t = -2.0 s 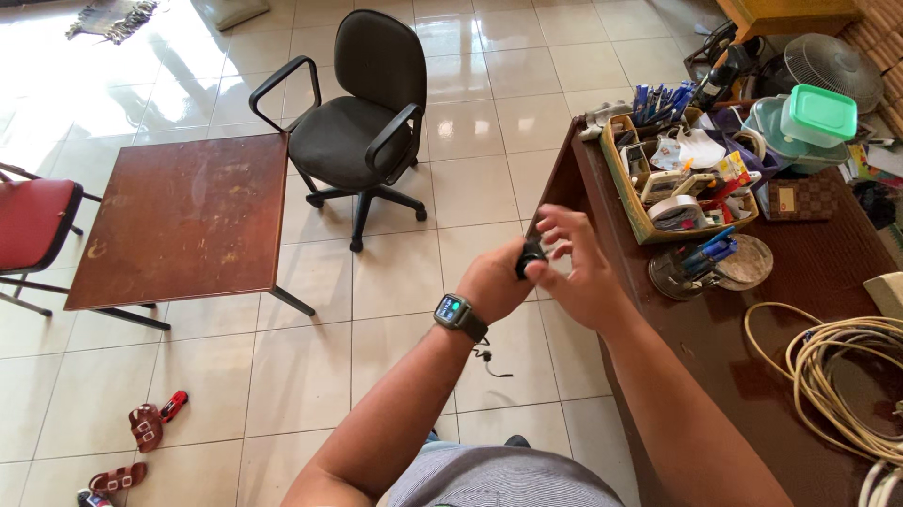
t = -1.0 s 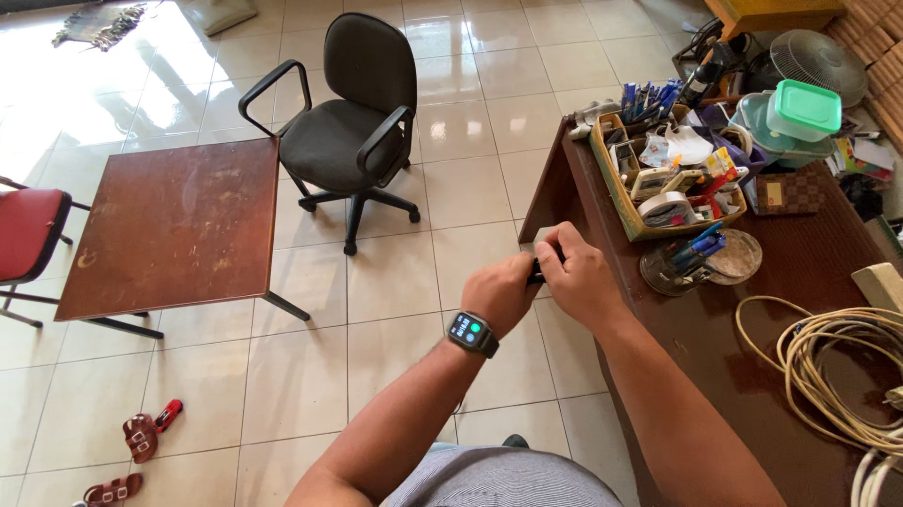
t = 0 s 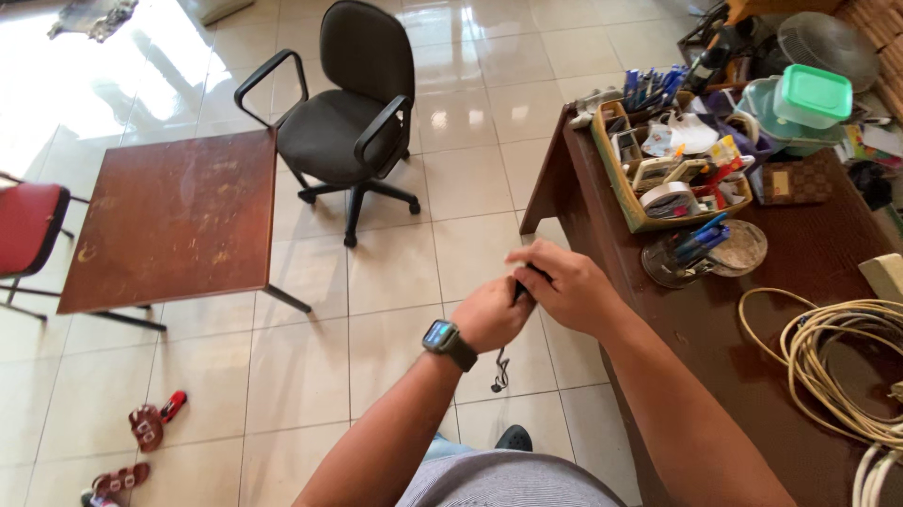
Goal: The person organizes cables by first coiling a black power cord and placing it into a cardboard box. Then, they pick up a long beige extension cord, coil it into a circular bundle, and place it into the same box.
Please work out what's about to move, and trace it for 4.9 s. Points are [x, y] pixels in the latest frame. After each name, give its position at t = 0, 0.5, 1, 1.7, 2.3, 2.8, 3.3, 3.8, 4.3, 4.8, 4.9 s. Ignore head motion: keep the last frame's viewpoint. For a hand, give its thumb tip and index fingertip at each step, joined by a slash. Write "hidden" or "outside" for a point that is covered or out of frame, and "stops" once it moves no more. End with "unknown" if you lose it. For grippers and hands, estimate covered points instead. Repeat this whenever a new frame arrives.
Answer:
black power cord: [516, 290] [431, 255] [431, 278] [492, 285] [511, 302] [543, 285] [537, 272] [534, 271] [552, 294] [566, 276] [561, 275]
left hand: [533, 290]/[527, 291] [429, 243]/[448, 258] [440, 272]/[452, 285] [510, 315]/[502, 322] [525, 329]/[529, 335] [544, 306]/[549, 284] [533, 290]/[541, 284] [530, 293]/[540, 295] [561, 319]/[553, 318] [562, 290]/[565, 285] [557, 286]/[560, 279]
right hand: [521, 271]/[515, 259] [460, 338]/[454, 324] [496, 307]/[493, 300] [508, 308]/[514, 295] [548, 299]/[550, 289] [563, 291]/[572, 278] [558, 277]/[565, 263] [546, 259]/[566, 252] [553, 274]/[549, 272] [545, 250]/[549, 248] [541, 251]/[551, 258]

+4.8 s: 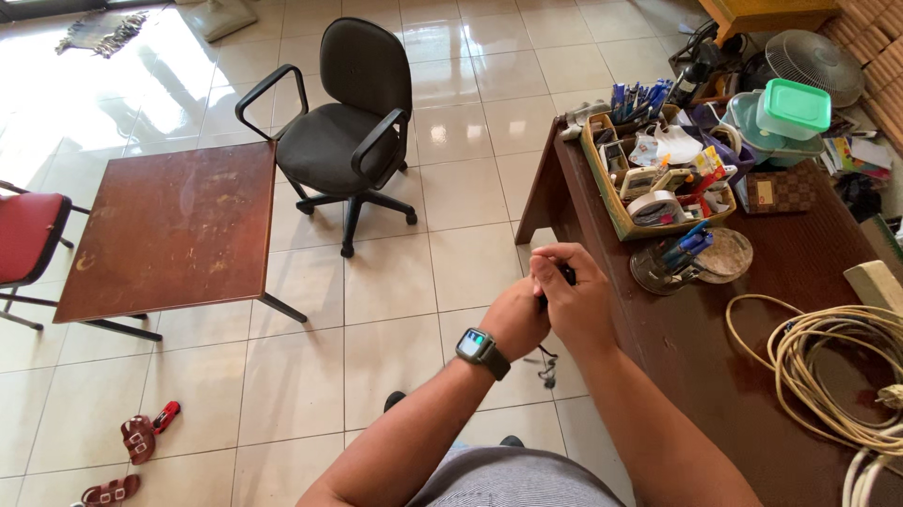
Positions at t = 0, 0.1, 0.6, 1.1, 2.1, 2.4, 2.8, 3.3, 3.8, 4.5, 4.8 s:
black power cord: [553, 286] [549, 285] [524, 256] [422, 237] [459, 294] [472, 326] [484, 322] [468, 292] [486, 292] [516, 284] [512, 282]
left hand: [550, 300]/[553, 295] [545, 297]/[548, 289] [538, 277]/[540, 264] [448, 225]/[448, 246] [492, 297]/[489, 293] [450, 303]/[457, 281] [483, 337]/[480, 327] [489, 297]/[481, 296] [506, 311]/[493, 290] [524, 308]/[524, 301] [521, 298]/[520, 302]
right hand: [532, 260]/[536, 259] [528, 262]/[538, 269] [495, 254]/[519, 234] [466, 327]/[465, 326] [479, 317]/[464, 296] [491, 335]/[499, 328] [497, 327]/[483, 302] [509, 291]/[512, 286] [497, 309]/[507, 278] [493, 301]/[509, 278] [498, 277]/[497, 271]

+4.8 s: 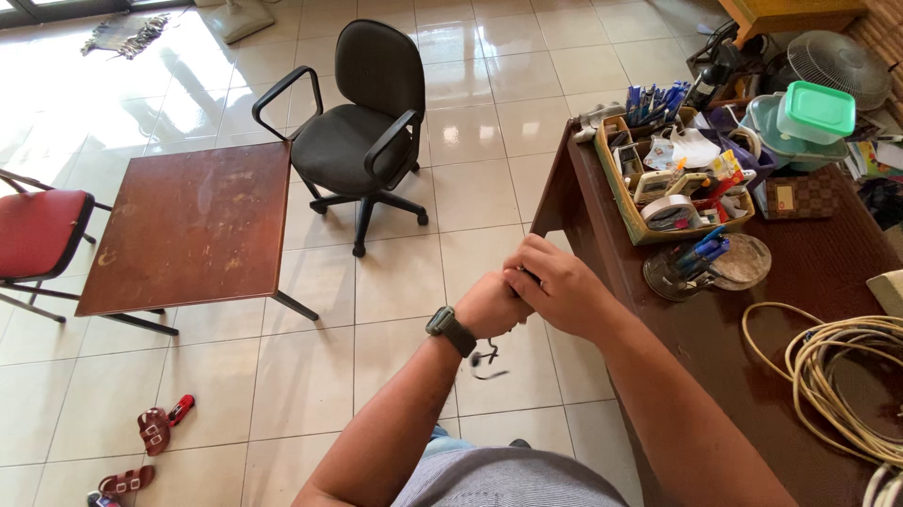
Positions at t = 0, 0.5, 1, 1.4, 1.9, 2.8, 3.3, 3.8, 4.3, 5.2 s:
black power cord: [523, 280] [474, 259] [490, 264] [490, 263] [483, 328] [517, 321] [514, 298] [516, 287] [519, 279] [491, 263]
left hand: [532, 297]/[531, 301] [504, 249]/[499, 259] [518, 250]/[511, 252] [519, 259]/[510, 257] [505, 308]/[501, 259] [515, 354]/[512, 354] [524, 311]/[514, 299] [536, 300]/[530, 292] [532, 297]/[540, 287] [519, 255]/[512, 254]
right hand: [509, 275]/[508, 269] [517, 285]/[501, 246] [481, 305]/[483, 284] [482, 305]/[482, 293] [500, 326]/[503, 316] [516, 326]/[508, 304] [536, 293]/[528, 272] [542, 282]/[542, 273] [541, 270]/[538, 261] [488, 308]/[487, 265]

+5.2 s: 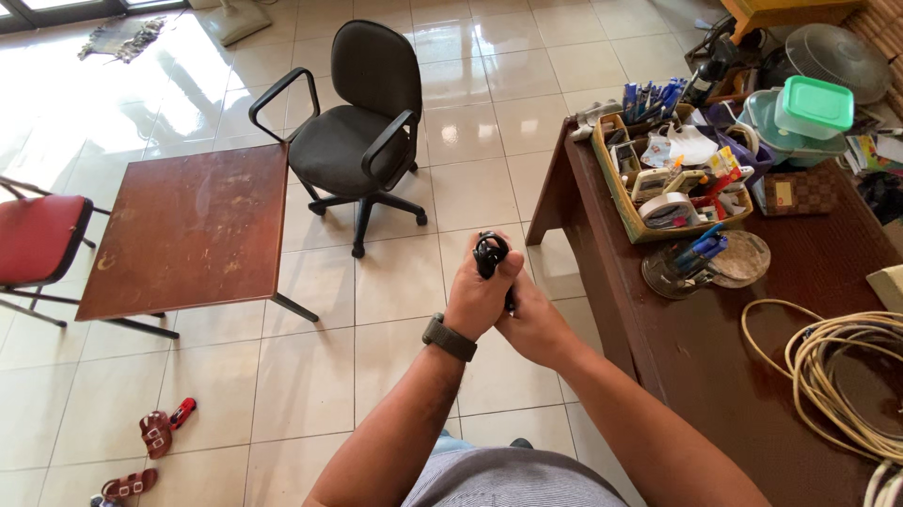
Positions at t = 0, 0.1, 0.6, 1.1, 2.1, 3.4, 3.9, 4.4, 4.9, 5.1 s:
black power cord: [492, 262] [492, 263] [497, 283] [498, 283] [506, 282] [471, 232] [494, 248] [486, 256] [501, 278] [505, 292]
left hand: [520, 254]/[513, 253] [517, 254]/[512, 245] [489, 248]/[501, 240] [482, 239]/[501, 237] [499, 296]/[496, 283] [488, 224]/[491, 227] [514, 237]/[519, 240] [489, 218]/[481, 226] [493, 269]/[483, 221] [495, 309]/[504, 263]
right hand: [489, 307]/[489, 265] [487, 305]/[486, 267] [488, 324]/[489, 309] [480, 318]/[491, 313] [542, 276]/[537, 266] [512, 269]/[508, 236] [488, 297]/[486, 251] [483, 277]/[498, 260] [522, 293]/[524, 279] [522, 296]/[513, 278]

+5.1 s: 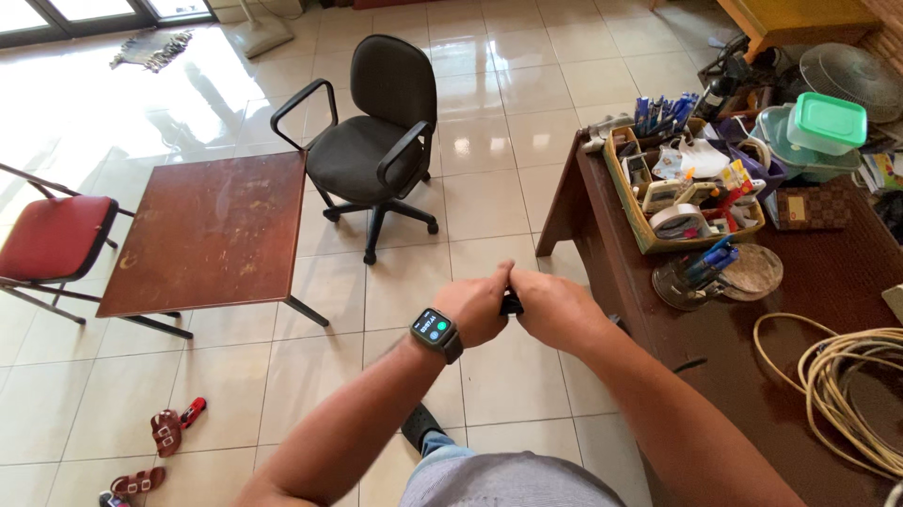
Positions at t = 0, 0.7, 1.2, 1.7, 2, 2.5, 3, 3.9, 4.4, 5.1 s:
black power cord: [509, 301] [516, 290] [511, 285] [492, 287] [501, 300] [522, 310] [491, 251] [527, 340] [504, 287] [515, 280]
left hand: [500, 318]/[508, 273] [538, 309]/[537, 290] [532, 302]/[536, 287] [514, 285]/[507, 285] [514, 311]/[492, 253] [503, 318]/[502, 311] [481, 274]/[474, 264] [532, 363]/[506, 348] [508, 292]/[508, 301] [495, 288]/[512, 287]
right hand: [526, 305]/[517, 287] [524, 302]/[538, 273] [545, 297]/[521, 233] [497, 324]/[497, 293] [520, 328]/[517, 313] [532, 326]/[523, 286] [530, 305]/[539, 288] [543, 293]/[546, 289] [523, 307]/[518, 303] [530, 307]/[531, 295]

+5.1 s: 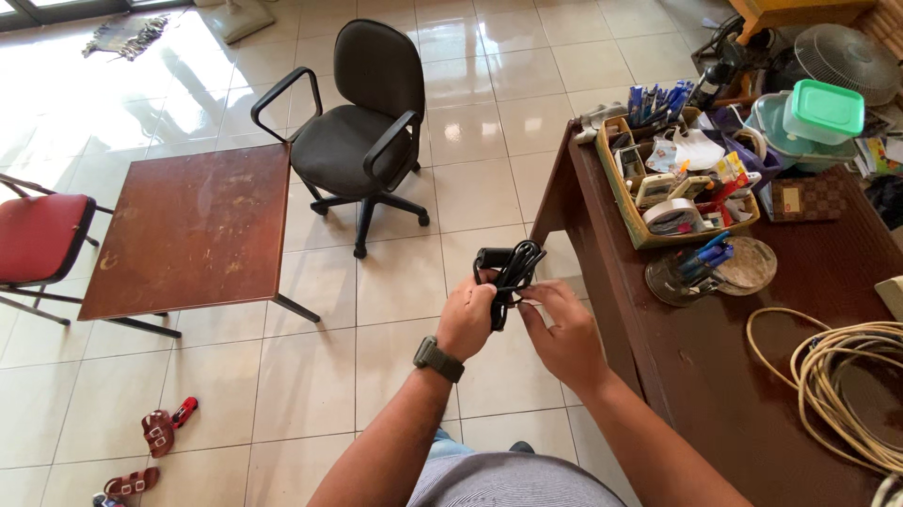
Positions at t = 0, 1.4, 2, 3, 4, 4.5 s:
black power cord: [508, 276] [532, 277] [614, 291] outside outside outside
left hand: [488, 284]/[506, 282] [516, 273]/[517, 263] [597, 284]/[591, 274] outside outside outside
right hand: [524, 305]/[524, 293] [556, 271]/[552, 268] [671, 281]/[666, 274] outside outside outside

